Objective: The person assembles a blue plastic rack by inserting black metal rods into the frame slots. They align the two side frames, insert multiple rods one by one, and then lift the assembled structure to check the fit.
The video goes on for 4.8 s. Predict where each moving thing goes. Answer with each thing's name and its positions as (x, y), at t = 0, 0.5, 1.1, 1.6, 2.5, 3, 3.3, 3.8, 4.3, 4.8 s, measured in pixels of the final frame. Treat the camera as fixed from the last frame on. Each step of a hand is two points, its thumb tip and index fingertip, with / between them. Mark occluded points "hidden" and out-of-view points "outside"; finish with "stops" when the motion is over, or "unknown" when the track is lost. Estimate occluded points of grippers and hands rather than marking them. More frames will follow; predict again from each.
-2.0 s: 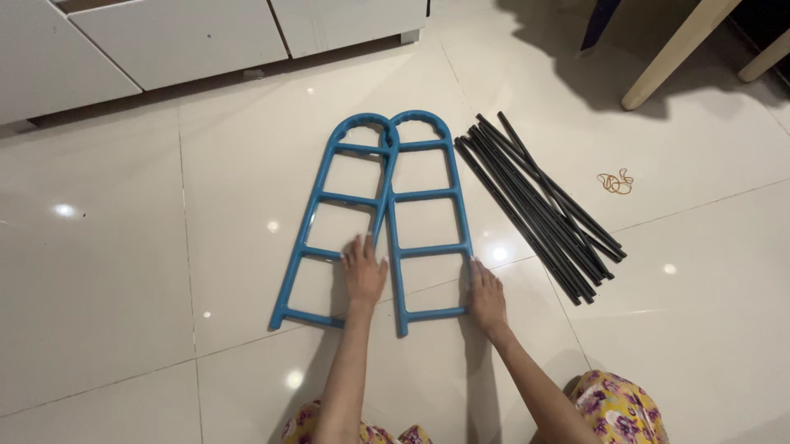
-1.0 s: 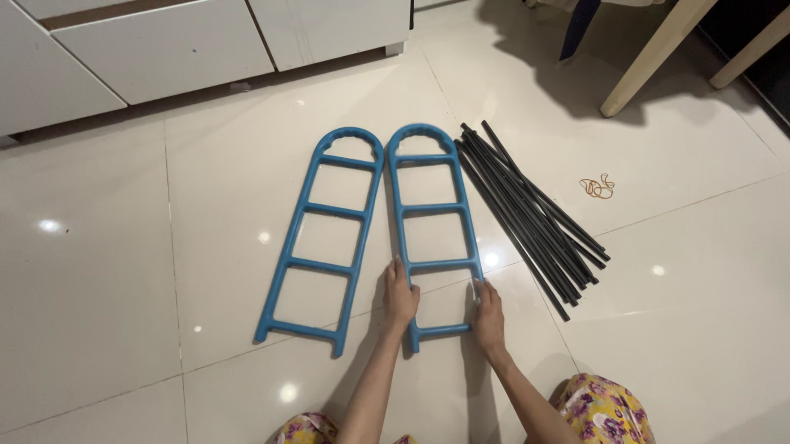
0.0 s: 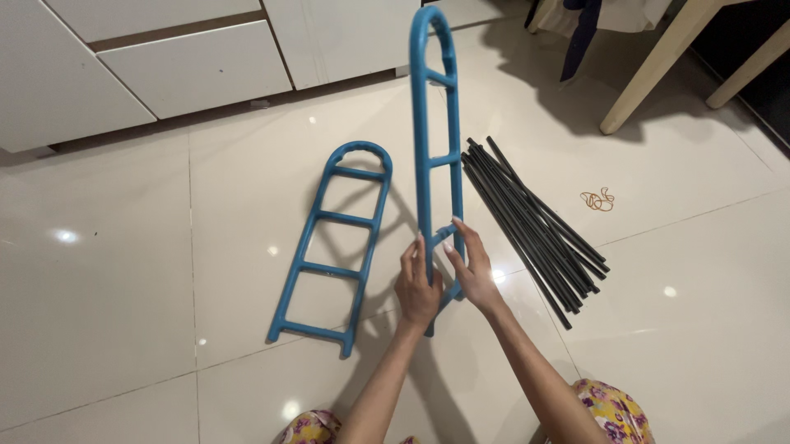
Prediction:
blue plastic side frame: (439, 191) (475, 191) (419, 211) (429, 222) (393, 223) (356, 217) (359, 211) (374, 217) (373, 245) (385, 241)
left hand: (431, 269)/(418, 237) (451, 283)/(447, 256) (403, 238)/(363, 222) (396, 239)/(394, 230) (359, 240)/(353, 226) (349, 248)/(320, 233) (357, 245)/(323, 230) (374, 253)/(357, 248) (369, 274)/(350, 279) (370, 288)/(362, 266)
right hand: (448, 247)/(455, 220) (458, 233)/(465, 209) (471, 231)/(466, 253) (463, 238)/(460, 233) (442, 271)/(448, 247) (423, 295)/(433, 265) (410, 312)/(412, 302) (445, 299)/(440, 287) (449, 302)/(442, 287) (458, 298)/(446, 283)

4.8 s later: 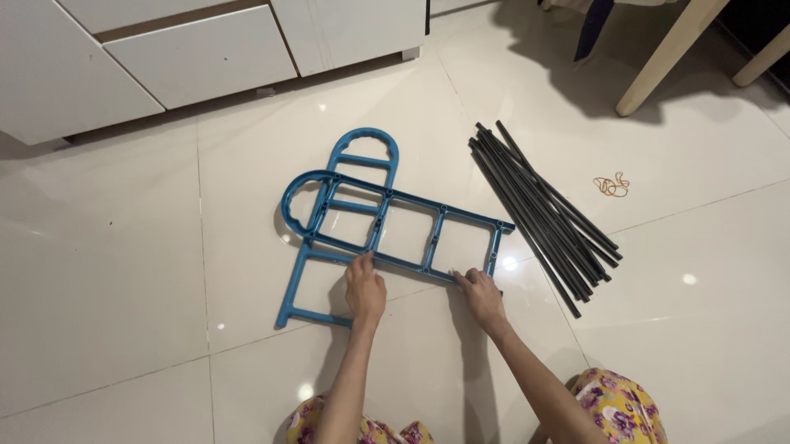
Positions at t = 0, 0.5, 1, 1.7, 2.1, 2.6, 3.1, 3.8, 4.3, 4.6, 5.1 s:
blue plastic side frame: (393, 229) (386, 239) (379, 241) (381, 241) (381, 241) (381, 241) (381, 241) (381, 241) (381, 241) (381, 240) (375, 248)
black metal rod: (546, 201) (546, 201) (546, 201) (546, 201) (546, 201) (566, 203) (515, 167) (412, 222) (406, 236) (422, 221) (481, 189)
left hand: (378, 276)/(370, 255) (395, 296)/(389, 266) (409, 292)/(395, 269) (539, 256)/(542, 232) (556, 256)/(565, 234) (570, 247)/(561, 240) (534, 203)/(557, 213) (366, 194)/(371, 188) (348, 213)/(358, 210) (388, 259)/(387, 255) (383, 292)/(371, 271)
right hand: (467, 287)/(454, 271) (472, 289)/(455, 270) (495, 282)/(484, 258) (590, 270)/(603, 249) (599, 271)/(613, 258) (599, 265)/(604, 264) (549, 258)/(550, 254) (500, 272)/(507, 272) (453, 262)/(465, 264) (462, 254)/(466, 249) (500, 253)/(502, 254)

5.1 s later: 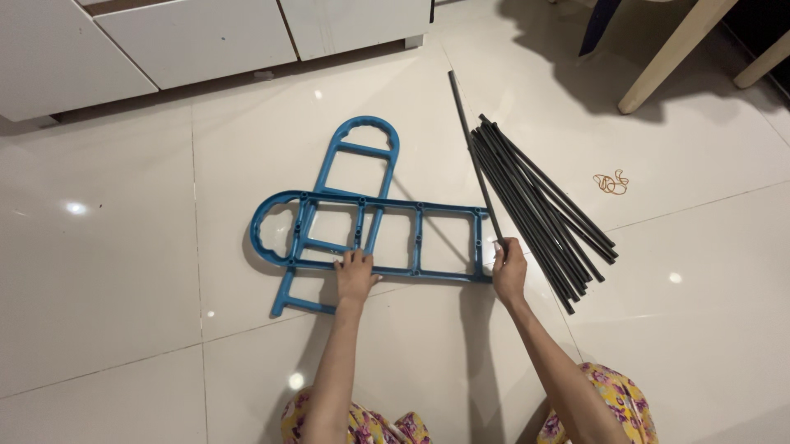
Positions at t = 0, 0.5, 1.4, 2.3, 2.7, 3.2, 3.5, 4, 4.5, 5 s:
blue plastic side frame: (373, 236) (359, 237) (353, 239) (360, 252) (359, 261) stops
black metal rod: (480, 179) (497, 182) (517, 202) (597, 200) (602, 199) (606, 201) (601, 194) (574, 179) (558, 179) (537, 175)
left hand: (380, 279)/(368, 259) (375, 276)/(373, 251) (420, 281)/(414, 268) (438, 277)/(429, 271) (432, 270)/(436, 264) (431, 271)/(441, 257) stops
right hand: (498, 243)/(500, 245) (501, 242)/(504, 244) (515, 241)/(502, 250) (514, 228)/(520, 227) (518, 226)/(524, 224) (520, 219)/(527, 220) (514, 219)/(520, 218) (498, 215)/(503, 214) (485, 219)/(491, 220) (479, 224)/(485, 226)

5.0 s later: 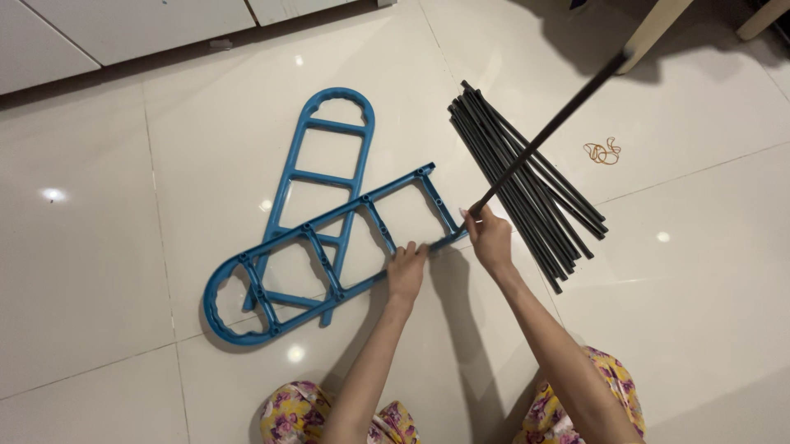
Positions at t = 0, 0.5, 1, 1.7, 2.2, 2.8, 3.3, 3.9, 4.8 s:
blue plastic side frame: (333, 255) (354, 292) (359, 292) (349, 234) (348, 237) (348, 234) (353, 232) (352, 242) (352, 242)
black metal rod: (527, 152) (548, 131) (570, 132) (573, 106) (528, 88) (530, 79) (522, 78) (574, 76) (562, 89)
left hand: (416, 260)/(423, 246) (425, 247)/(430, 226) (414, 236)/(438, 215) (440, 221)/(450, 190) (443, 223)/(448, 192) (443, 220)/(449, 190) (453, 205)/(451, 186) (570, 92)/(561, 109) (542, 92)/(546, 97)
right hand: (463, 213)/(470, 214) (472, 195)/(476, 194) (483, 192)/(487, 194) (478, 168)/(483, 173) (467, 167)/(476, 173) (470, 166)/(477, 171) (469, 169)/(475, 174) (471, 172)/(474, 178) (464, 175)/(471, 180)

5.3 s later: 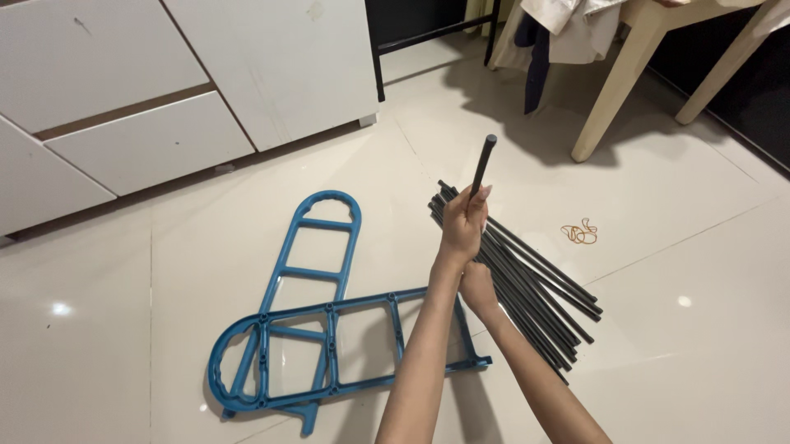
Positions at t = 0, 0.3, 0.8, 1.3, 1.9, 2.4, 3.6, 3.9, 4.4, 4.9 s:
blue plastic side frame: (344, 347) (344, 347) (325, 373) (328, 379) (322, 341) (325, 342) (327, 343) (329, 350) stops
black metal rod: (472, 205) (457, 202) (437, 221) (455, 199) stops
black metal rod: hidden hidden hidden hidden hidden (497, 301) (501, 217) (500, 220) (502, 221) (487, 223)
left hand: (488, 188)/(490, 208) (471, 187)/(475, 205) (428, 254)/(428, 246) (435, 363)/(412, 333) (421, 342)/(421, 317) (424, 345)/(425, 320) (418, 352)/(432, 328) (417, 361)/(436, 338) (430, 361)/(436, 339) (432, 330)/(426, 309)
right hand: (451, 267)/(455, 271) (451, 270)/(455, 270) (434, 297)/(435, 274) (442, 350)/(443, 321) (444, 322)/(448, 296) (505, 315)/(509, 307) (480, 266)/(479, 269) (472, 268)/(476, 269) (458, 264)/(463, 265) (449, 267)/(453, 266)

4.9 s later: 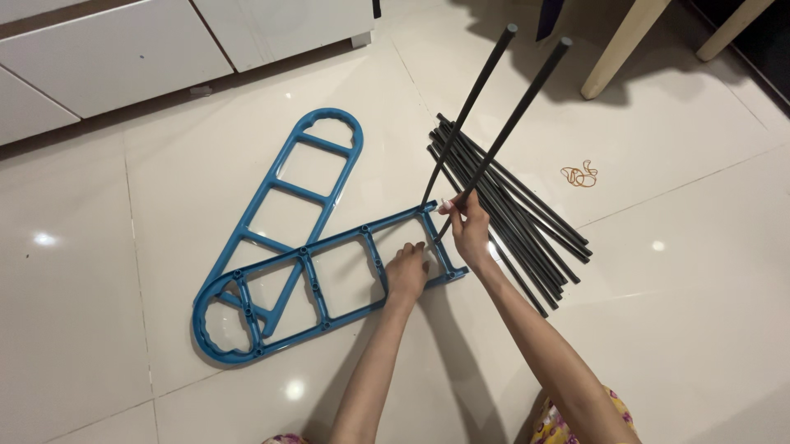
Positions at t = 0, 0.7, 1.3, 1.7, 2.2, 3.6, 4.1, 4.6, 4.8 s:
black metal rod: (490, 154) (468, 158) (469, 156) (477, 153) (475, 160) (472, 171) (477, 174) (470, 162) (470, 162)
left hand: (426, 265)/(421, 245) (430, 254)/(430, 234) (440, 229)/(442, 220) (443, 227)/(444, 223) (442, 231)/(445, 220) (440, 230)/(442, 238) (440, 240)/(440, 238) (446, 286)/(446, 260) (430, 278)/(441, 259)
right hand: (447, 201)/(451, 201) (433, 212)/(441, 212) (436, 209)/(442, 210) (438, 206)/(445, 210) (438, 208)/(445, 212) (440, 209)/(446, 214) (442, 216)/(448, 216) (469, 256)/(471, 242) (486, 261)/(490, 248)

